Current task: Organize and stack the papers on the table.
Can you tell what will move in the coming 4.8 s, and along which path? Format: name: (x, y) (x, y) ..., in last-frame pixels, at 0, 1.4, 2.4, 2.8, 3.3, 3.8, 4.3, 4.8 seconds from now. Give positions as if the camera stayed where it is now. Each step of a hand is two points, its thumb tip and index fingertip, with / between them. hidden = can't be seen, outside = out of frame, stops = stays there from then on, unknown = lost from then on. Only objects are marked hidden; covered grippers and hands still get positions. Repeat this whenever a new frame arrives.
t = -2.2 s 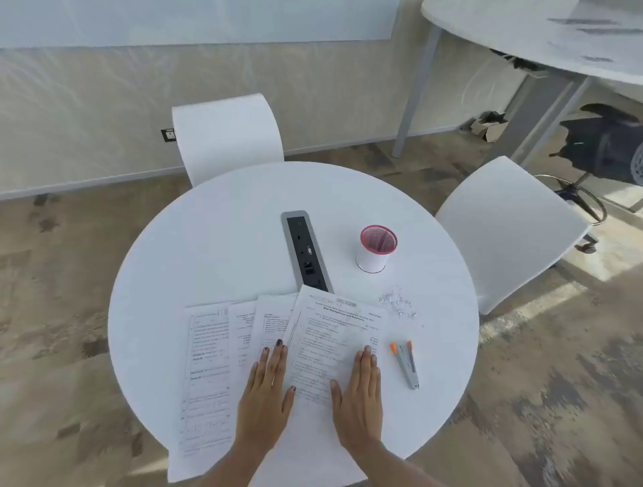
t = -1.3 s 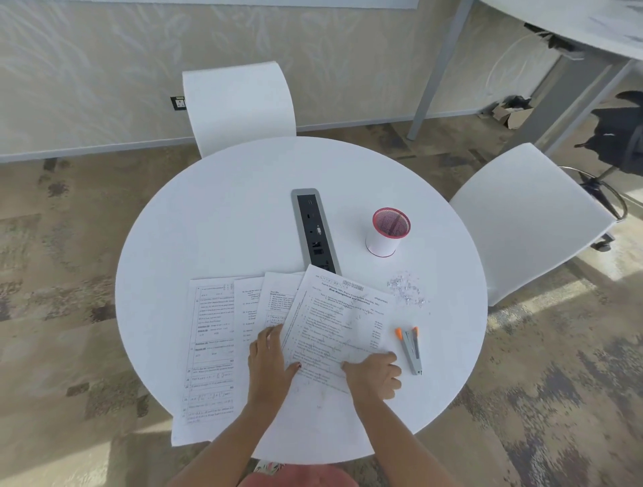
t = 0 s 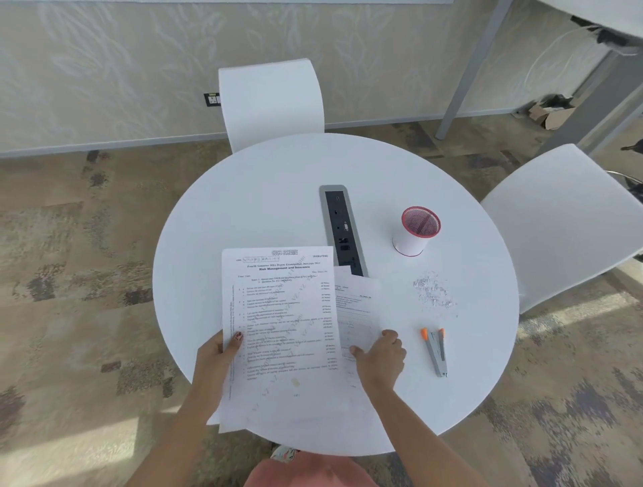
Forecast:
stack of printed papers: (282, 336) (284, 323) (289, 313) (284, 309) (238, 326) (216, 324) (222, 319) (260, 294)
left hand: (240, 337)/(248, 329) (240, 325)/(236, 304) (243, 318)/(240, 303) (241, 312)/(238, 300) (196, 339)/(198, 334) (173, 341)/(176, 340) (185, 343)/(189, 335) (216, 307)/(214, 293)
right hand: (351, 349)/(383, 338) (376, 327)/(375, 326) (378, 317)/(373, 309) (350, 312)/(336, 306) (325, 343)/(328, 333) (308, 349)/(309, 338) (335, 308)/(334, 300) (325, 295)/(310, 287)

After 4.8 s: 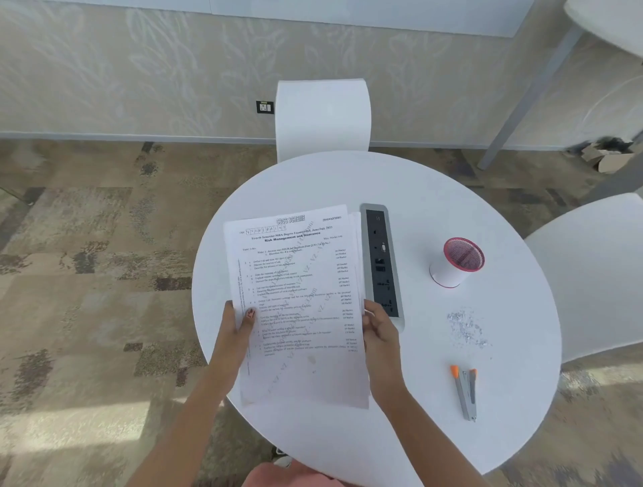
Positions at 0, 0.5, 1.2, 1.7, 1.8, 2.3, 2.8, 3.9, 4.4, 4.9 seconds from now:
stack of printed papers: (299, 304) (328, 276) (335, 311) (315, 298) (311, 290) (339, 303) (349, 294) (338, 294) (350, 275) (371, 256)
left hand: (255, 310)/(254, 296) (277, 288)/(275, 293) (279, 308)/(282, 315) (272, 309)/(272, 318) (275, 309)/(274, 310) (253, 295)/(239, 288) (271, 299)/(269, 289) (269, 298)/(269, 300) (304, 315)/(302, 304) (294, 292)/(281, 280)
right hand: (363, 316)/(350, 306) (380, 311)/(382, 307) (385, 333)/(382, 326) (374, 352)/(380, 348) (372, 351)/(384, 356) (404, 336)/(405, 338) (413, 332)/(414, 329) (411, 337)/(416, 330) (370, 307)/(376, 302) (401, 297)/(408, 281)

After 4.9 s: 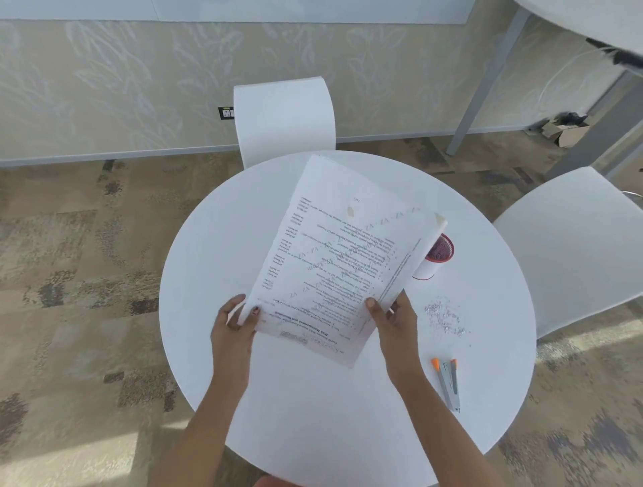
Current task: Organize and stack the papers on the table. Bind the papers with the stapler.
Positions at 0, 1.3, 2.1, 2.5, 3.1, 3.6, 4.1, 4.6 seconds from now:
stack of printed papers: (337, 261) (324, 304) (365, 274) (343, 272) (333, 270) (335, 271) (324, 274) (328, 274)
left hand: (261, 308)/(247, 297) (265, 320)/(272, 320) (283, 303)/(284, 292) (308, 321)/(307, 306) (305, 324)/(302, 306) (292, 326)/(298, 308) (290, 326)/(290, 307) (299, 324)/(296, 306)
right hand: (371, 299)/(376, 282) (363, 334)/(362, 321) (372, 322)/(379, 303) (359, 317)/(366, 296) (365, 306)/(369, 289) (446, 255)/(440, 253) (461, 320)/(454, 313) (437, 377)/(457, 381)

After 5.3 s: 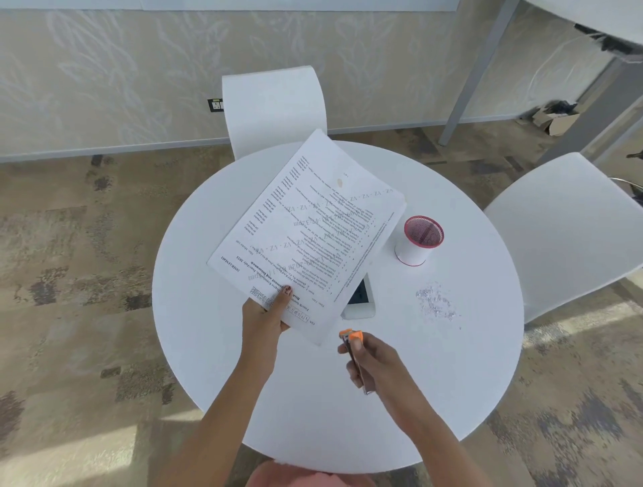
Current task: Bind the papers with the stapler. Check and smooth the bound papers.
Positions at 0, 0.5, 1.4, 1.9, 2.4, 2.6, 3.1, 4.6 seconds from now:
stack of printed papers: (311, 236) (327, 219) (333, 200) (335, 192) (335, 189) (328, 189) (321, 198) (321, 249)
grey and orange stapler: (358, 358) (352, 359) (360, 354) (359, 349) (361, 346) (362, 346) (423, 347) (449, 427)
left hand: (291, 290)/(287, 271) (294, 280)/(293, 267) (300, 269)/(299, 257) (302, 266)/(302, 253) (304, 267)/(303, 253) (300, 264)/(298, 249) (298, 269)/(293, 252) (301, 265)/(301, 250)
right hand: (349, 336)/(338, 341) (336, 341)/(326, 346) (342, 344)/(335, 336) (342, 339)/(337, 331) (346, 334)/(340, 331) (346, 331)/(341, 321) (413, 332)/(425, 335) (353, 289)/(348, 290)

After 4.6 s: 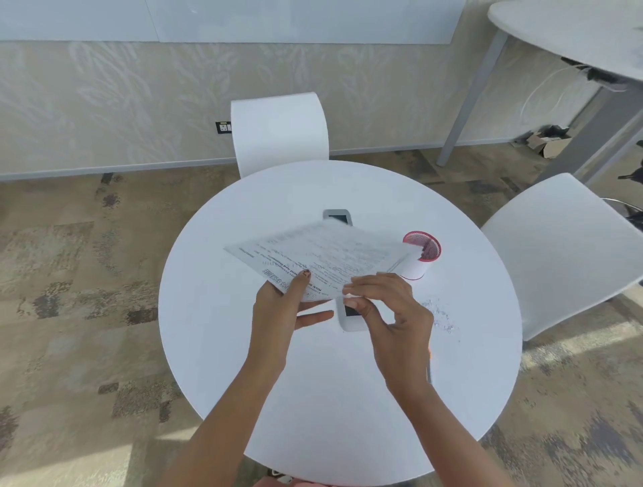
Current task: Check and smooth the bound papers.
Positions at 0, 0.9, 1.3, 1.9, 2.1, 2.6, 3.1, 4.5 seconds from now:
stack of printed papers: (323, 256) (350, 329) (357, 330) (357, 317) (359, 318) (357, 311) (342, 282) (335, 314)
left hand: (305, 271)/(304, 258) (352, 235)/(351, 237) (365, 222)/(360, 223) (367, 223)/(365, 227) (375, 232)/(368, 230) (354, 228)/(352, 216) (337, 230)/(347, 217) (345, 235)/(349, 236)
right hand: (353, 293)/(348, 293) (354, 260)/(353, 259) (376, 246)/(363, 247) (379, 243)/(375, 249) (378, 247)/(375, 246) (382, 241)/(378, 226) (362, 237)/(345, 217) (351, 221)/(350, 227)

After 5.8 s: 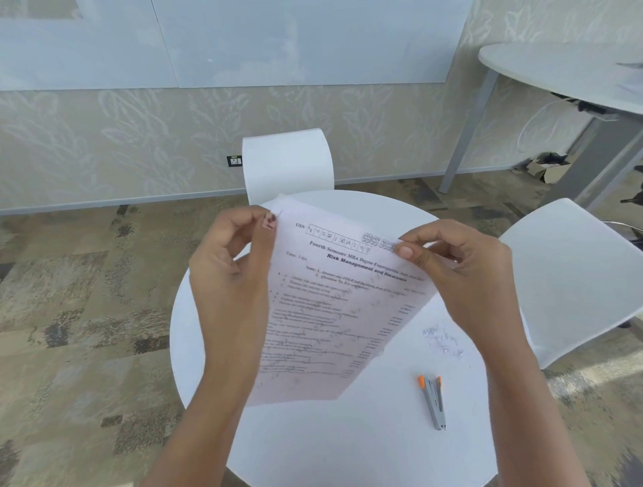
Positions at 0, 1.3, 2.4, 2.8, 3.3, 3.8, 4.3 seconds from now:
stack of printed papers: (327, 301) (322, 328) (296, 278) (293, 274) (294, 275) (298, 273) (297, 264)
left hand: (271, 218)/(280, 218) (263, 334)/(264, 322) (252, 294)/(254, 288) (252, 285)/(255, 283) (253, 281)/(254, 273) (269, 294)/(261, 279) (274, 296)/(267, 279)
right hand: (396, 246)/(402, 248) (364, 342)/(366, 333) (344, 288)/(339, 282) (337, 281)/(329, 276) (331, 283)/(329, 271) (299, 299)/(312, 280) (313, 298)/(321, 283)

